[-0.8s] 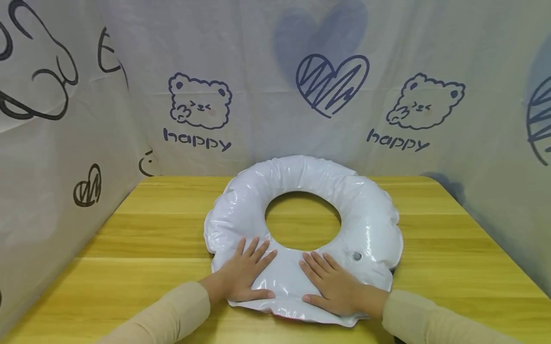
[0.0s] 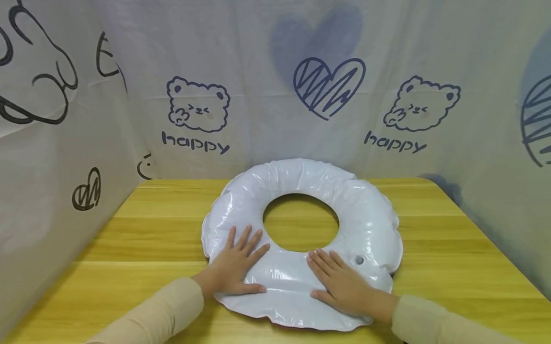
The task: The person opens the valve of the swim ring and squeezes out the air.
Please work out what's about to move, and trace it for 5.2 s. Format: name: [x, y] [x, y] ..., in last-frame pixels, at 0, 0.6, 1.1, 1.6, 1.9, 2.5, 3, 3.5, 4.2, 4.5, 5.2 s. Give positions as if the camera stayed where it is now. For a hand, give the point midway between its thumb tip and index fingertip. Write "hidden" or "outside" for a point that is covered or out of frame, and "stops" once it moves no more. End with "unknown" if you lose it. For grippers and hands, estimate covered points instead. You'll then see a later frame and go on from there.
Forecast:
white inflatable swim ring: [301, 244] [301, 239] [300, 237] [301, 240] [301, 242] [301, 243] [300, 238] [299, 236] [300, 239] [304, 244] [313, 248]
right hand: [307, 269] [305, 267] [305, 268] [305, 269] [306, 269] [307, 269] [306, 265] [306, 264] [309, 267] [318, 266] [336, 257]

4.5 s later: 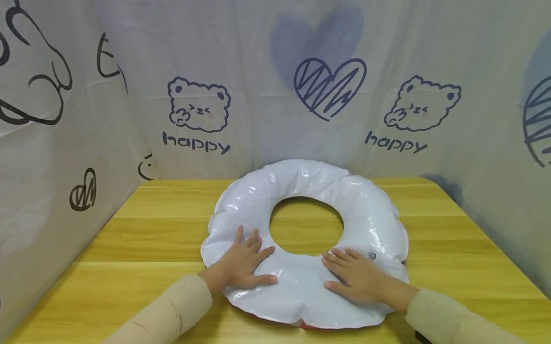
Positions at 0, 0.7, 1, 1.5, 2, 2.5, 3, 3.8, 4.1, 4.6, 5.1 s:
white inflatable swim ring: [305, 244] [314, 247] [315, 250] [314, 251] stops
left hand: [273, 259] [290, 277] [293, 279] [288, 276] [287, 278] [287, 270] [280, 265] [278, 265] [278, 262] [279, 260] [269, 250]
right hand: [320, 266] [338, 257] [339, 257] [304, 271] unknown

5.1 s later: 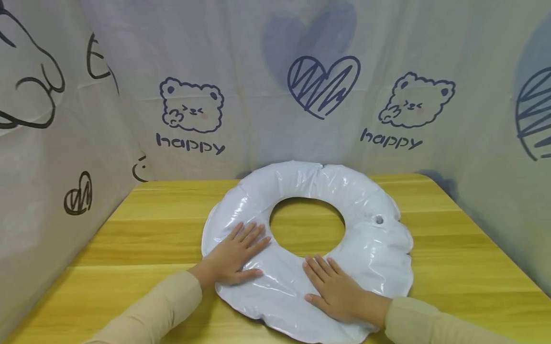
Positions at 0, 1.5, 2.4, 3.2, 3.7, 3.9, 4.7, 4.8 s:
left hand: [266, 250] [268, 252] [279, 271] [282, 272] [284, 276] [284, 277] [270, 269] [271, 269]
right hand: [301, 274] [304, 270] [319, 262] [293, 282] [294, 281] unknown

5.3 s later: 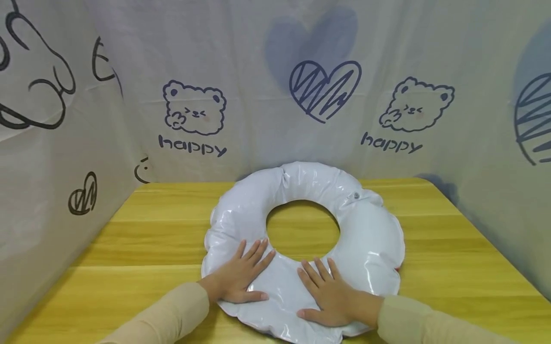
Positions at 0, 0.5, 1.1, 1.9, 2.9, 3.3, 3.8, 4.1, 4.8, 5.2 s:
white inflatable swim ring: [303, 251] [303, 252] [305, 255] [307, 255] [307, 250] [307, 249] [306, 251] [305, 251] [304, 238] [303, 234]
left hand: [270, 266] [271, 259] [277, 279] [276, 280] [278, 273] [276, 266] [256, 240] [251, 234] [256, 238] [255, 238]

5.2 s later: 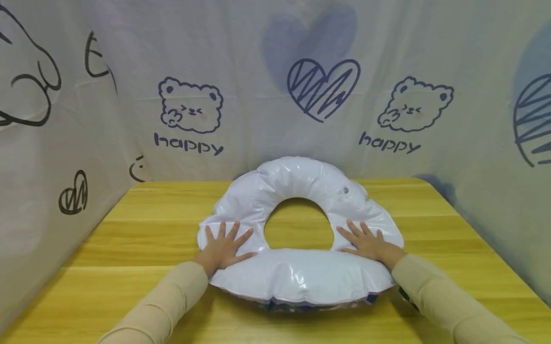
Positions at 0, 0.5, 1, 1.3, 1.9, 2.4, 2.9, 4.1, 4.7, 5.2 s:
white inflatable swim ring: [300, 234] [300, 240] [302, 248] [301, 250] [301, 253] [301, 253] [300, 251] [301, 246] stops
left hand: [252, 238] [252, 237] [258, 242] [291, 273] unknown

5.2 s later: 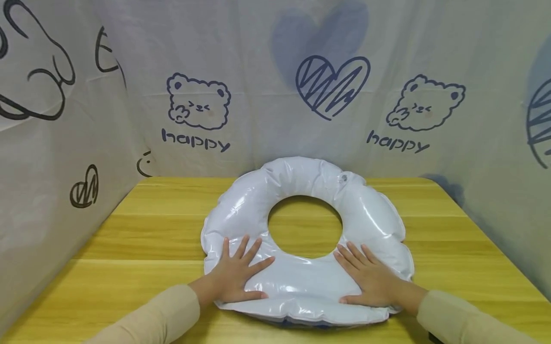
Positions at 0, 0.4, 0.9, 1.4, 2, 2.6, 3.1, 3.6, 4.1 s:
right hand: [333, 269] [328, 266] [306, 286] [327, 272] [326, 275] [339, 255] [337, 253] [341, 238] [342, 237]

